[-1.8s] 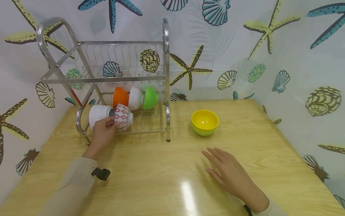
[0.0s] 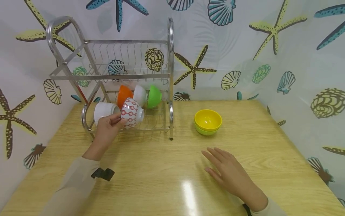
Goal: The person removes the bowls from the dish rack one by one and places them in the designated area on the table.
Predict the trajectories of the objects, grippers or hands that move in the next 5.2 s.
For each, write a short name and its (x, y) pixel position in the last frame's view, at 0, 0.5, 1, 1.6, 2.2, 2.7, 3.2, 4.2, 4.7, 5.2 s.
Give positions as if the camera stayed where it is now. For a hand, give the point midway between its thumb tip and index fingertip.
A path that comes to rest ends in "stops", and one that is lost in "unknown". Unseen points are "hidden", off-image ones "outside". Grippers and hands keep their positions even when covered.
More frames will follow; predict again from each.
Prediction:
red and blue patterned bowl: (132, 113) (133, 113) (137, 116) (145, 118) (156, 126) (162, 129) (169, 134) (177, 145) (180, 148) (182, 151)
left hand: (129, 115) (130, 117) (134, 119) (140, 124) (149, 132) (156, 138) (162, 146) (170, 157) (172, 160) (174, 163)

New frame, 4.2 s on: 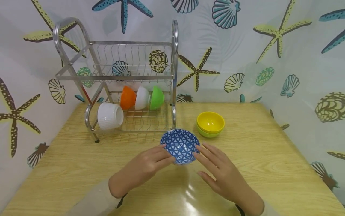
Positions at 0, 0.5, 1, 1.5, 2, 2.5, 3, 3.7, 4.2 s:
red and blue patterned bowl: (180, 146) (182, 150) (184, 153) (186, 152) (195, 146) (212, 136) (233, 127) (247, 121) (244, 121)
left hand: (172, 158) (175, 161) (177, 164) (179, 164) (176, 153) (164, 143) (158, 142) (155, 141) (154, 141)
right hand: (195, 160) (188, 163) (193, 167) (196, 165) (204, 160) (218, 150) (233, 139) (245, 131) (242, 128)

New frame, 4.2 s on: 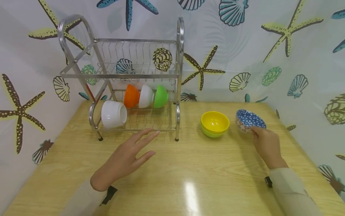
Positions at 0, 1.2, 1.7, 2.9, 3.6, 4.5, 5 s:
left hand: (158, 141) (159, 142) (159, 143) (158, 140) (152, 131) (119, 109) (114, 110)
right hand: (248, 128) (242, 132) (240, 132) (225, 144) (215, 152) (211, 157) (211, 159)

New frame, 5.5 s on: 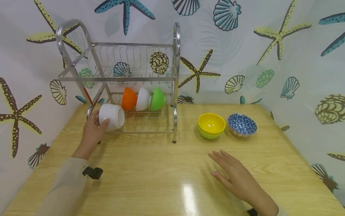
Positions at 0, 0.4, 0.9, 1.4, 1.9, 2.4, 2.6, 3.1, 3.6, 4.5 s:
white ribbed bowl with dark rim: (112, 117) (111, 117) (111, 117) (112, 117) (116, 116) (119, 115) (120, 116) (121, 117) (123, 123) (134, 130)
left hand: (108, 114) (108, 116) (109, 117) (110, 116) (112, 116) (115, 118) (116, 119) (117, 122) (119, 128) (129, 136)

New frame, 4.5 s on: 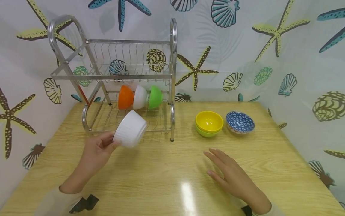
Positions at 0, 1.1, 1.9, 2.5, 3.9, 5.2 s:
white ribbed bowl with dark rim: (130, 130) (154, 150) (171, 150) (179, 158) (187, 164) (201, 152)
left hand: (125, 136) (145, 161) (162, 164) (169, 170) (178, 177) (179, 163)
right hand: (205, 159) (204, 160) (201, 161) (194, 172) (197, 177) (208, 164)

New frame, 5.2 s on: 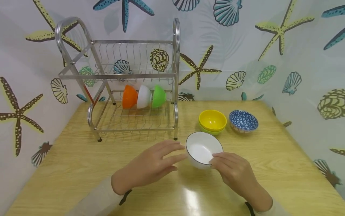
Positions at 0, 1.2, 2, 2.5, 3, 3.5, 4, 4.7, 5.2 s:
white ribbed bowl with dark rim: (204, 150) (218, 149) stops
left hand: (183, 161) (172, 153) (172, 153) (173, 141) (168, 120) (164, 105) (162, 98) (155, 92) (157, 94)
right hand: (211, 162) (219, 160) (216, 158) (212, 156) (211, 157) (214, 155) (217, 155) (218, 156) unknown

